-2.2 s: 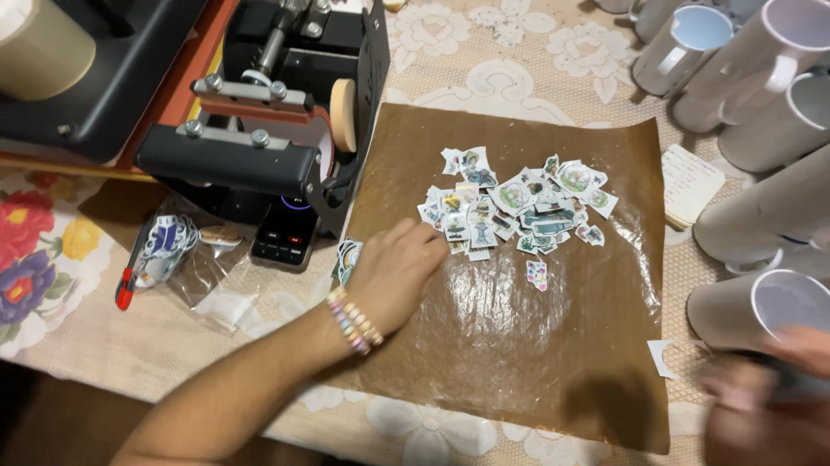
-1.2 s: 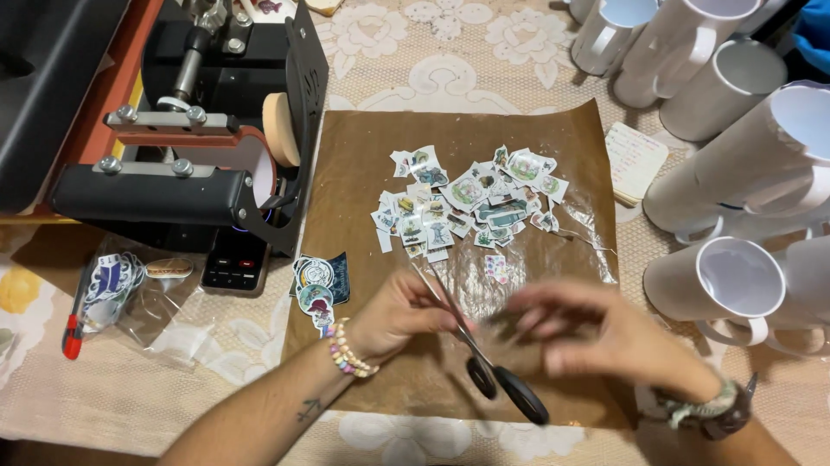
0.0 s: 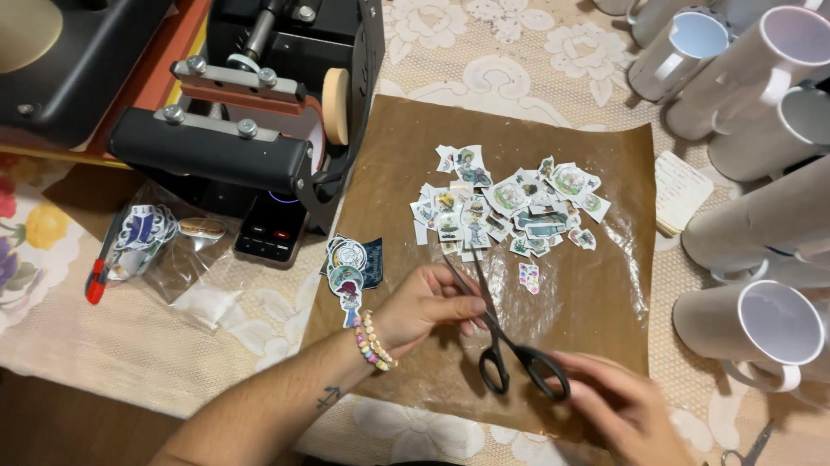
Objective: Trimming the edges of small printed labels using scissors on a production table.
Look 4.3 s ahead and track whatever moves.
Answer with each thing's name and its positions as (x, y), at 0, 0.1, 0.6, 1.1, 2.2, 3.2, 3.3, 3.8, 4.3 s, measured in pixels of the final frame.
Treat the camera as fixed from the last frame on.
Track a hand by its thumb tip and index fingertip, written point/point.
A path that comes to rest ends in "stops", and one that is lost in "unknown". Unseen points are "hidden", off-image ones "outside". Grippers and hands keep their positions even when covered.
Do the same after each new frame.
black-handled scissors: (497, 331) (499, 341) (536, 322) (558, 321) (614, 296) (646, 319) (654, 314) (568, 336) (564, 328)
printed label with a blue-grey figure in a hat: (476, 224) (476, 224) (476, 224) hidden (536, 287) (569, 283) (562, 283) (552, 277) (552, 281)
white paper offcut strip: (655, 399) (670, 419) stops
left hand: (482, 309)/(483, 299) (488, 318)/(489, 306) (476, 243)/(471, 246) (478, 238)/(473, 215) (543, 279)/(541, 261) (563, 289)/(562, 286) (563, 289)/(556, 298) (564, 290)/(533, 315) (563, 290)/(529, 328)
right hand: (574, 390)/(557, 360) (540, 384)/(515, 342) (560, 348)/(518, 311) (535, 359)/(536, 320) (553, 311)/(589, 308) (575, 324)/(613, 331) (584, 317)/(624, 323) (516, 368)/(540, 358) (507, 355)/(533, 354)

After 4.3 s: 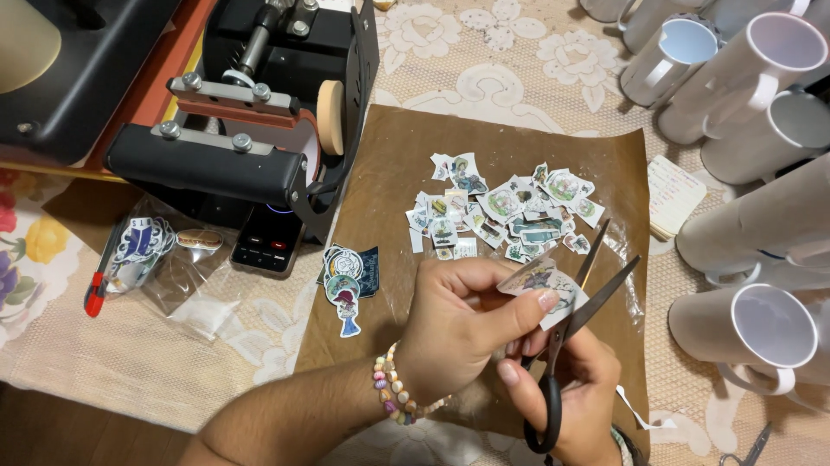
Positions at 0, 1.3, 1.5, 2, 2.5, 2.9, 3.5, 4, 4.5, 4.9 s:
black-handled scissors: (559, 335) (570, 342) (574, 347) (585, 350) (586, 356) (585, 361) stops
printed label with a blue-grey figure in a hat: (545, 290) (549, 301) (555, 303) (571, 310) (576, 306) (578, 308) (574, 316) (569, 327) stops
left hand: (556, 299)/(523, 337) (564, 321)/(549, 342) (568, 324)/(553, 349) (571, 308)/(561, 334) (574, 304)/(560, 319) (576, 306)/(565, 317) (577, 312)/(555, 328) (574, 325)/(555, 334) (575, 328)/(547, 338) (574, 324)/(547, 336)
right hand: (503, 363)/(529, 362) (521, 372)/(546, 375) (526, 377)/(551, 380) (536, 377)/(555, 372) (538, 383)/(559, 385) (533, 389)/(562, 395) (532, 393)/(563, 400) (528, 393)/(560, 399) (531, 392)/(555, 395) (532, 386)/(542, 383)

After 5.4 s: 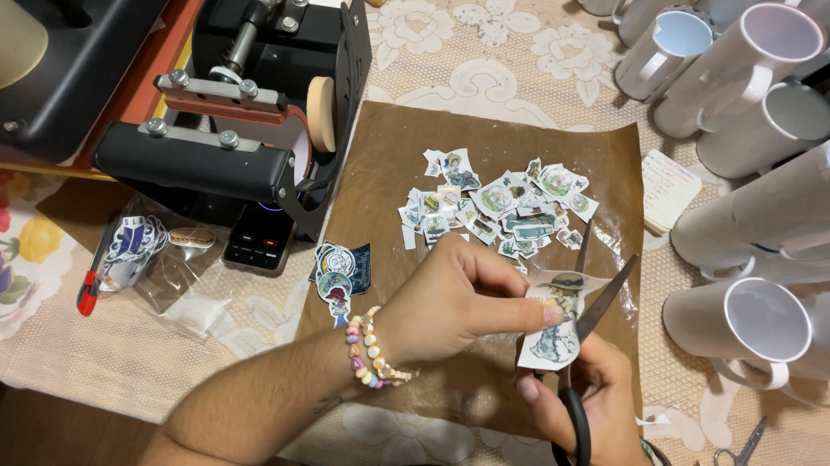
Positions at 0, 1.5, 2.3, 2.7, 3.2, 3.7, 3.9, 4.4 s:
black-handled scissors: (568, 352) (577, 359) (579, 367) (582, 364) (586, 355) (584, 355) (586, 350) (589, 339)
printed label with a blue-grey figure in a hat: (555, 321) (560, 335) (557, 346) (559, 347) (571, 353) (566, 352) (569, 350) (579, 351)
left hand: (558, 317)/(537, 333) (562, 331)/(544, 338) (569, 320)/(565, 319) (574, 323)/(566, 326) (572, 326)/(561, 329) stops
right hand: (525, 376)/(533, 363) (532, 384)/(530, 340) (536, 394)/(530, 360) (537, 392)/(533, 361) (524, 362)/(530, 365) (519, 363)/(527, 338) (525, 363)/(530, 358) (535, 373)/(544, 362)

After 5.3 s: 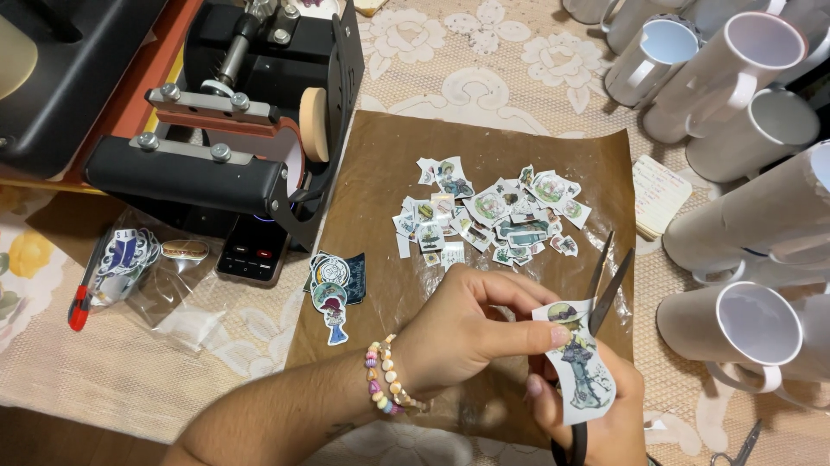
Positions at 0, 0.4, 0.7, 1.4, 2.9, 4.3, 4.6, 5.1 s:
black-handled scissors: (587, 340) (581, 353) (576, 357) (573, 361) (576, 356) (636, 372) (701, 373) (628, 385)
printed label with a blue-grey figure in a hat: (576, 359) (548, 338) (535, 327) (532, 336) (536, 347) (529, 373) (607, 354) (598, 329)
left hand: (564, 337)/(557, 335) (558, 315)/(554, 307) (557, 302)/(555, 296) (563, 314)/(556, 316) (559, 323)/(557, 322) (561, 361)/(552, 363) (560, 437)/(622, 322) (601, 346)/(572, 368)
right hand: (533, 377)/(539, 357) (537, 384)/(536, 347) (529, 385)/(557, 395) (527, 392)/(552, 393) (530, 387)/(551, 385) (567, 393)/(602, 396) (630, 372)/(660, 387) (562, 401)/(587, 396)

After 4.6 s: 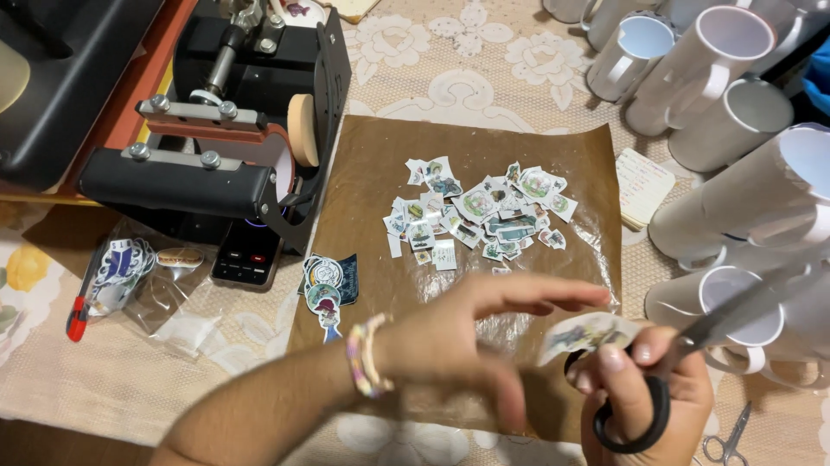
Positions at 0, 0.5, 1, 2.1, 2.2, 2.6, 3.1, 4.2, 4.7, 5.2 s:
black-handled scissors: (674, 349) (609, 367) (566, 342) (568, 338) (567, 341) (566, 352) (567, 355) (564, 352) (564, 340) (570, 344)
printed label with a blue-grey figure in a hat: (586, 337) (573, 310) (552, 293) (544, 277) (546, 278) (551, 281) (553, 301) (543, 305) (538, 298) (543, 304)
left hand: (533, 411)/(595, 304) (576, 327)/(549, 349) (554, 309)/(517, 325) (555, 296)/(528, 328) (554, 297)/(528, 326) (550, 299)/(506, 311) (554, 319)/(541, 332) (548, 320)/(532, 342) (548, 315)/(533, 337) (553, 322)/(538, 340)
right hand: (608, 353)/(637, 366) (546, 385)/(571, 379) (519, 369)/(536, 359) (515, 362)/(539, 369) (516, 365)/(541, 374) (515, 379)/(541, 383) (521, 383)/(544, 382) (520, 380)/(540, 379) (518, 368)/(540, 369) (523, 370)/(542, 367)

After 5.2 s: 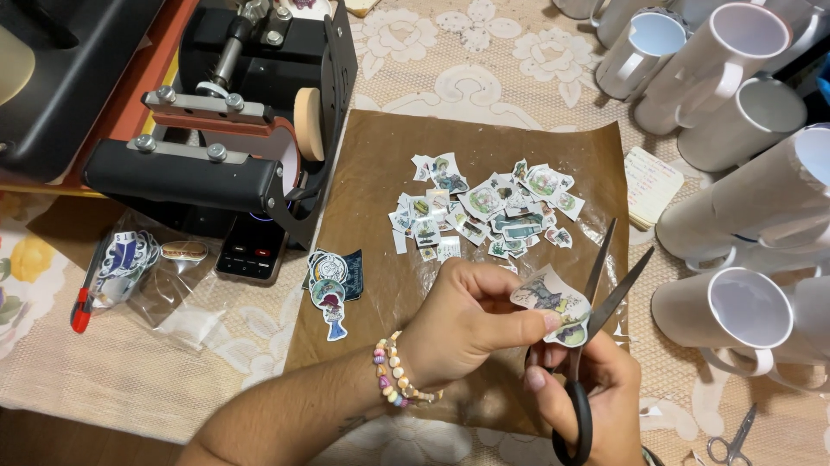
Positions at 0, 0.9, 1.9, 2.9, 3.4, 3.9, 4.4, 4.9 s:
black-handled scissors: (578, 344) (594, 353) (591, 348) (592, 349) (588, 346) (587, 346) (587, 350) (581, 356)
printed label with a blue-grey figure in a hat: (554, 304) (571, 303) (582, 299) (593, 303) (587, 299) (582, 298) stops
left hand: (564, 322)/(548, 340) (581, 332)/(575, 326) (586, 316)/(553, 335) (587, 315)/(575, 333) (581, 314)/(566, 330) (585, 296)/(577, 323) (587, 301)/(578, 321) (584, 300)/(573, 302)
right hand: (530, 369)/(549, 367) (544, 372)/(565, 376) (542, 366)/(560, 363) (543, 371)/(565, 377) (539, 366)/(561, 373) (538, 365)/(560, 372) (540, 370)/(563, 376) (534, 381)/(561, 386)

